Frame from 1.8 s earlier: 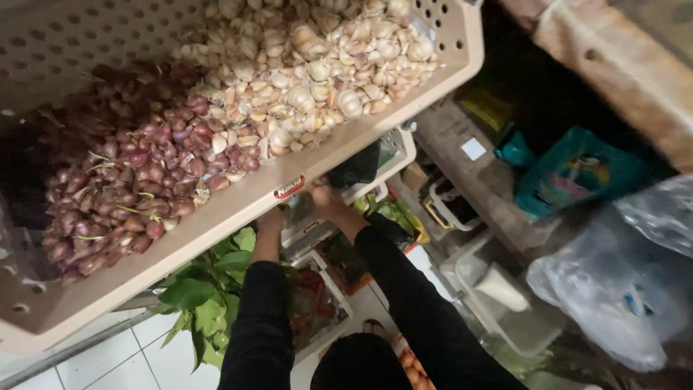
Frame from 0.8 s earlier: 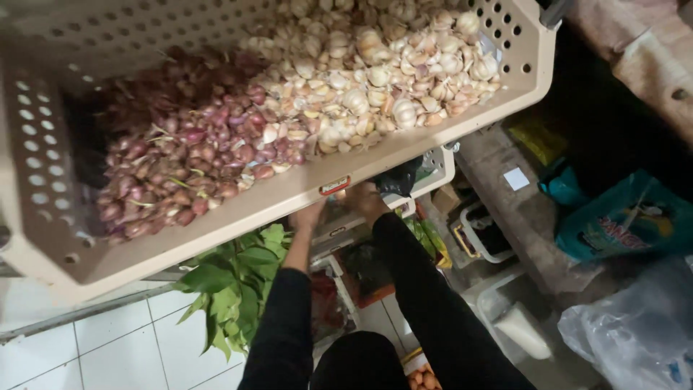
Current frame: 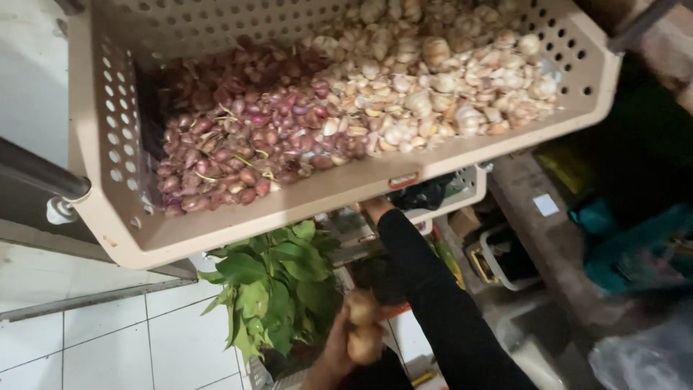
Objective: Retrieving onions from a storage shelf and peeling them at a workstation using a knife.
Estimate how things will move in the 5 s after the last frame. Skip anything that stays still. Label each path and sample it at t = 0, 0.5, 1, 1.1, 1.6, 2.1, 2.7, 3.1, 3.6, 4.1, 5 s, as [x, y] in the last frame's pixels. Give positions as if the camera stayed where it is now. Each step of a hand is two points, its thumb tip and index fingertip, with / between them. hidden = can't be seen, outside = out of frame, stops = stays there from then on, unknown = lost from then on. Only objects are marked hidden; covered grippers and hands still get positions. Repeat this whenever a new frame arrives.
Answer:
golden yellow onion: [361, 307] [377, 337] [373, 344] [360, 339] [275, 321] outside outside outside outside outside hidden
golden brown onion: [365, 343] [379, 373] [383, 384] [371, 380] [306, 346] outside outside outside outside outside hidden
reddish brown onion: hidden hidden hidden hidden [371, 253] outside outside outside outside outside hidden
left hand: [343, 307]/[377, 307] [361, 339]/[395, 343] [354, 379]/[390, 369] [342, 347]/[381, 337] [250, 331]/[290, 301] outside outside outside outside outside unknown
right hand: [329, 193]/[333, 167] [346, 184]/[350, 163] [362, 181]/[361, 172] [370, 189]/[369, 180] [380, 246]/[361, 236] outside outside outside outside outside unknown

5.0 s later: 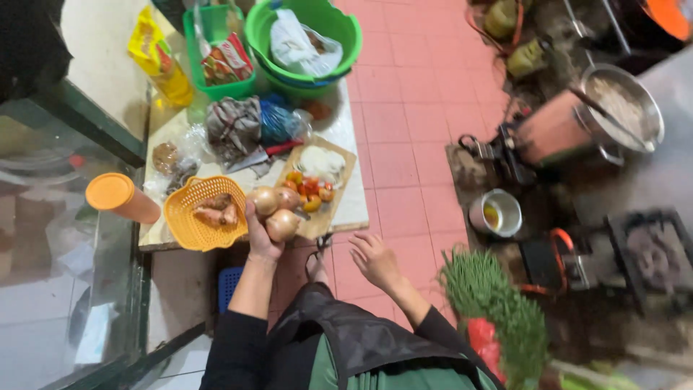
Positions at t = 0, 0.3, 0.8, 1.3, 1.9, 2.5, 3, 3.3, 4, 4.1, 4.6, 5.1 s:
golden yellow onion: [263, 200] [253, 147] [241, 154] [230, 160] [260, 215] outside [306, 384] [301, 376] [280, 363] [283, 355] [289, 325] [276, 345]
golden brown onion: [283, 225] [274, 168] [246, 164] [254, 159] [236, 184] stops
reddish brown onion: [287, 198] [274, 148] [267, 177] [262, 192] [257, 210] stops
red-handled kitchen knife: [263, 155] [263, 155] [281, 136] [301, 115] [321, 184] hidden hidden hidden [308, 312] [310, 308] [304, 285] [280, 344]
dark green waste bucket: hidden hidden hidden hidden hidden hidden [278, 259] [273, 283] [268, 278] stops
left hand: [247, 203]/[274, 193] [241, 145]/[260, 143] [253, 153]/[237, 163] [267, 157]/[245, 147] [274, 206]/[246, 210] outside outside/[293, 383] [290, 385]/[288, 375] [256, 377]/[269, 354] [264, 364]/[272, 344] [279, 340]/[273, 314] [272, 356]/[265, 332]
right hand: [353, 252]/[352, 240] [329, 163]/[323, 153] [279, 147]/[279, 147] [322, 124]/[322, 120] [341, 187]/[337, 183] [312, 293]/[307, 288] [299, 264]/[301, 262] [306, 292]/[306, 291] [327, 318]/[330, 310] [325, 317]/[328, 308] [315, 294]/[311, 288] [297, 334]/[273, 322]

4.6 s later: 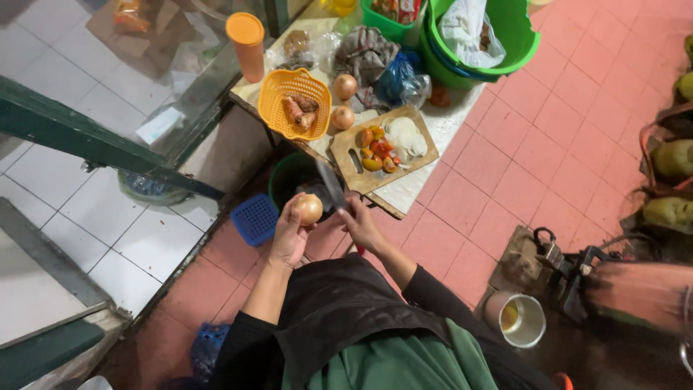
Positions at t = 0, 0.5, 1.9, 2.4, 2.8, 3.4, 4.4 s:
golden yellow onion: [306, 209] [290, 209] [287, 230] [289, 220] [289, 204] [293, 197] [286, 201]
red-handled kitchen knife: [337, 196] [295, 209] [291, 215] [312, 199] [301, 198] [299, 193] [308, 183]
left hand: [294, 210]/[300, 194] [284, 210]/[288, 197] [288, 226]/[287, 217] [283, 223]/[284, 211] [294, 204]/[281, 196] [299, 198]/[286, 190] [287, 200]/[286, 183]
right hand: [338, 212]/[337, 206] [311, 215]/[301, 193] [303, 219]/[295, 223] [318, 200]/[316, 201] [312, 204]/[308, 192] [312, 199]/[309, 185] [316, 186]/[316, 182]

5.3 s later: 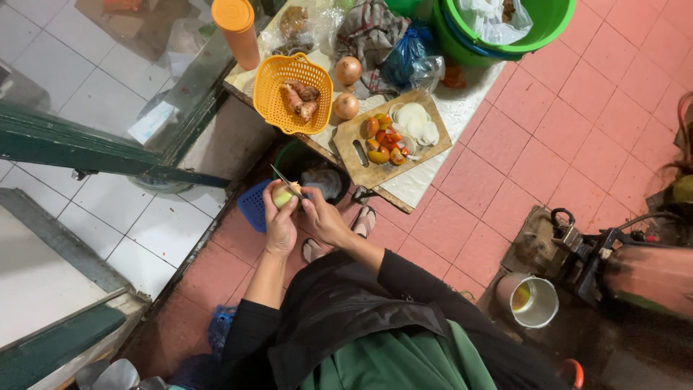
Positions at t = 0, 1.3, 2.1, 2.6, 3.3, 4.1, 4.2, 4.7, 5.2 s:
golden yellow onion: [285, 196] [294, 188] [301, 185] [300, 198] [299, 202] [306, 200] [300, 203] [302, 202] [412, 161]
red-handled kitchen knife: [293, 190] [310, 175] [313, 163] [330, 156] [315, 183] [323, 166] [323, 165] [319, 161] [396, 178]
left hand: [293, 197]/[279, 181] [299, 195]/[280, 172] [305, 193]/[289, 173] [292, 199]/[294, 186] [296, 201]/[295, 193] [301, 201]/[299, 192] [291, 207]/[297, 190] [294, 203]/[299, 196] [366, 160]/[360, 147]
right hand: [304, 201]/[303, 188] [320, 187]/[320, 172] [324, 177]/[317, 169] [341, 165]/[336, 155] [326, 188]/[322, 175] [333, 177]/[326, 167] [334, 173]/[326, 166] [321, 178]/[320, 171] [408, 171]/[422, 145]

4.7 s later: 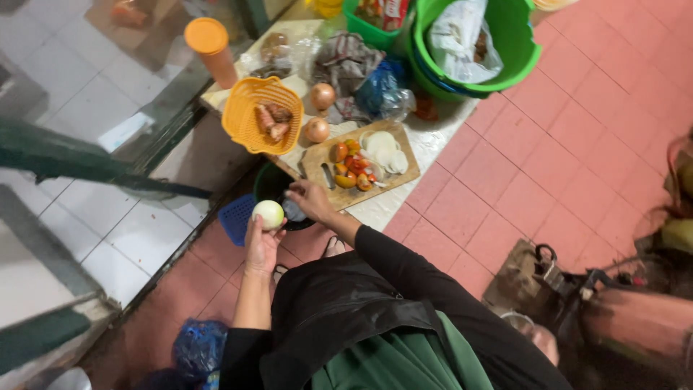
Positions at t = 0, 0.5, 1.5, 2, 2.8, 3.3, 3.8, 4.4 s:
golden yellow onion: [269, 214] [379, 186] [427, 138] stops
reddish brown onion: [316, 130] [316, 130] [331, 154] [303, 189] [291, 211] [273, 212] [265, 209] [259, 239]
red-handled kitchen knife: [290, 177] [361, 200] [416, 136] [300, 193] [303, 181] [283, 193] [264, 209] [268, 219]
left hand: [257, 215]/[265, 209] [335, 180]/[331, 166] [342, 168]/[325, 140] [296, 185]/[298, 178] [287, 200]/[289, 193] [268, 208]/[265, 199] [255, 203]/[265, 200] [245, 224]/[254, 222]
right hand: [290, 193]/[292, 186] [373, 194]/[390, 170] [422, 152]/[428, 134] [319, 209]/[313, 184] [312, 185]/[305, 183] [296, 201]/[292, 188] [282, 220]/[277, 203] [279, 218]/[272, 224]

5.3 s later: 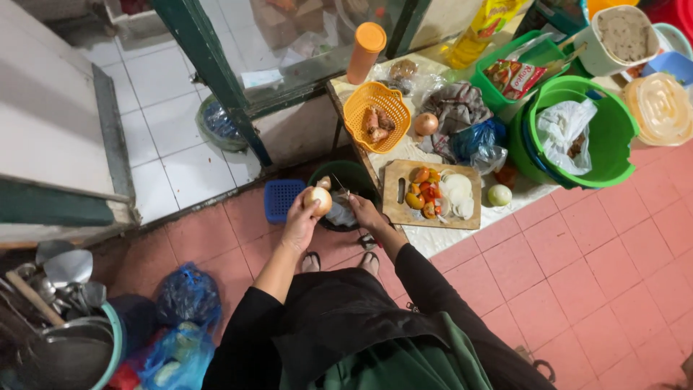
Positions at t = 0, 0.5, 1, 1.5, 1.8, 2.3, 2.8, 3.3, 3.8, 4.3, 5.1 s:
reddish brown onion: [317, 200] [341, 202] [352, 209] [343, 201] [333, 202] [332, 204] [338, 198] [337, 202] [327, 209] [335, 224] [339, 218]
red-handled kitchen knife: [344, 188] [349, 198] [364, 179] [354, 187] [354, 182] [349, 189] [349, 196] [344, 187] [343, 192] [345, 222] [352, 198]
left hand: [317, 201]/[313, 188] [348, 204]/[335, 196] [348, 213]/[344, 197] [339, 206]/[337, 186] [339, 203]/[332, 186] [333, 202]/[326, 188] [342, 198]/[335, 186] [342, 200]/[333, 191] [328, 207]/[320, 196] [335, 225]/[326, 213] [343, 214]/[338, 206]
right hand: [350, 196]/[344, 199] [362, 207]/[357, 191] [376, 189]/[367, 189] [367, 197]/[353, 188] [366, 192]/[354, 184] [359, 199]/[353, 194] [359, 206]/[354, 190] [354, 195]/[349, 197] [354, 202]/[350, 188] [359, 229]/[348, 209] [361, 199]/[357, 212]

